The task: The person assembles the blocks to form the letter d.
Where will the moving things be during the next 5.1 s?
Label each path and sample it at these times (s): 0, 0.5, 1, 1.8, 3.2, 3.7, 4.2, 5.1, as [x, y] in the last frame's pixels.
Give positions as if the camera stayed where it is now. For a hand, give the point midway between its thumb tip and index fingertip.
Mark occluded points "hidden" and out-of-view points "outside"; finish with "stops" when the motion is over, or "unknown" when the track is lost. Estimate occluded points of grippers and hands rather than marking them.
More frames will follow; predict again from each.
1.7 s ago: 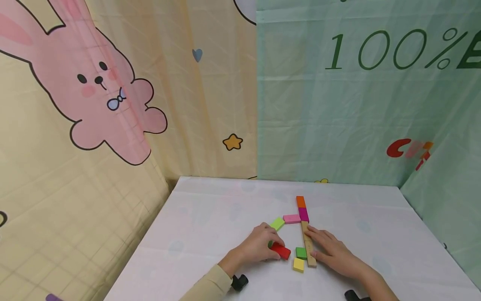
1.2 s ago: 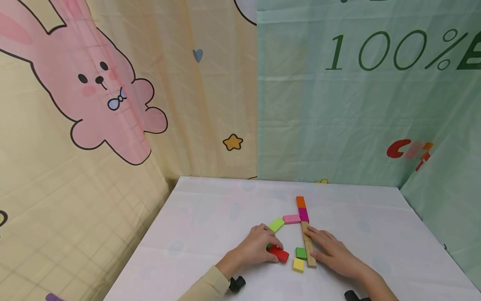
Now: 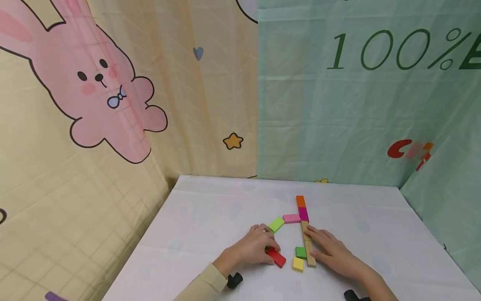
left hand: [277, 260] [277, 260] [276, 261] [274, 261] [263, 249] [257, 252] [255, 255] [249, 254]

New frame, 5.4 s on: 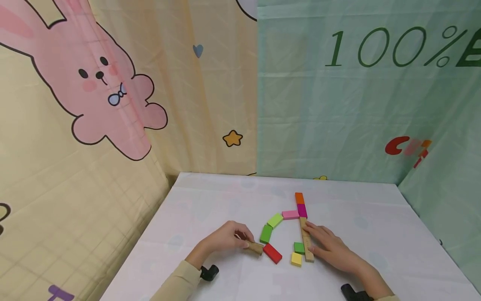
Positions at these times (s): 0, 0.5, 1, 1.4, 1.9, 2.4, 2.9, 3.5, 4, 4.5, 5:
short plain wooden block: [254, 247] [262, 240] [273, 233] [277, 232] [284, 233] [291, 237] [291, 240] [291, 242] [292, 246] [293, 252] [294, 257]
green square block: [299, 247] [299, 247] [299, 247] [299, 247] [299, 247] [299, 247] [299, 247] [299, 247] [301, 256] [301, 261] [302, 268]
yellow square block: [296, 259] [296, 259] [296, 259] [296, 259] [296, 259] [296, 259] [296, 259] [296, 259] [298, 268] [299, 274] [299, 281]
left hand: [249, 246] [258, 238] [270, 233] [274, 233] [283, 233] [289, 237] [289, 239] [290, 243] [291, 248] [291, 252] [292, 257]

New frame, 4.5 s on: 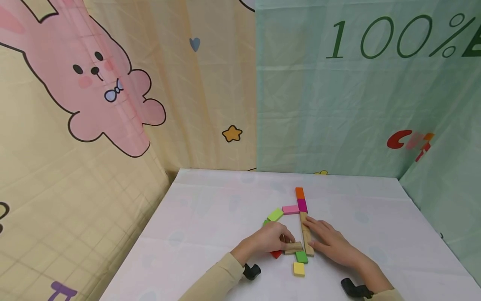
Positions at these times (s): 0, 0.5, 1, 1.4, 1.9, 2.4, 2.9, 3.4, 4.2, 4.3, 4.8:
short plain wooden block: [293, 247] [294, 253] [293, 256] [292, 257] stops
green square block: [301, 257] [302, 264] [301, 268] stops
yellow square block: [299, 269] [299, 276] [299, 281] [299, 285] stops
left hand: [291, 248] [292, 253] [291, 257] [290, 257] [289, 258] [288, 259] [287, 258] [280, 238] [270, 232] [270, 232] [272, 235]

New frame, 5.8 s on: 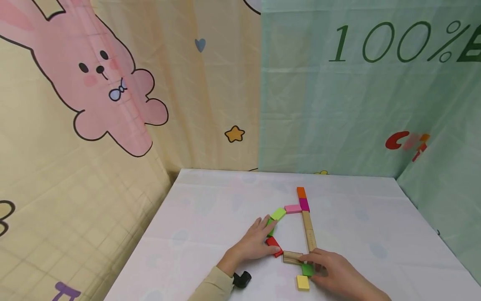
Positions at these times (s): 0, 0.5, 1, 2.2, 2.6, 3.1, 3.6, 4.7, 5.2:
green square block: [307, 270] [311, 267] [310, 263] [306, 261] [304, 260] stops
right hand: [303, 273] [308, 270] [307, 268] [301, 265] [298, 265] [297, 264] [297, 265] [299, 269] [295, 278]

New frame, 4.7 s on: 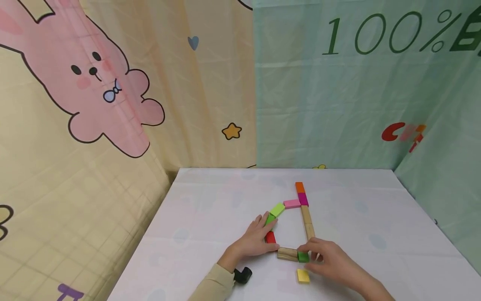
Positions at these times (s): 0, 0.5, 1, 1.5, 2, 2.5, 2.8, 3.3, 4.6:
yellow square block: [303, 276] [303, 276] [303, 274] [302, 275] [302, 273] [303, 267] [305, 264] [307, 260] [316, 253]
right hand: [299, 263] [295, 272] [295, 279] [295, 281] [294, 279] [298, 273] [299, 269] [302, 264] [310, 256]

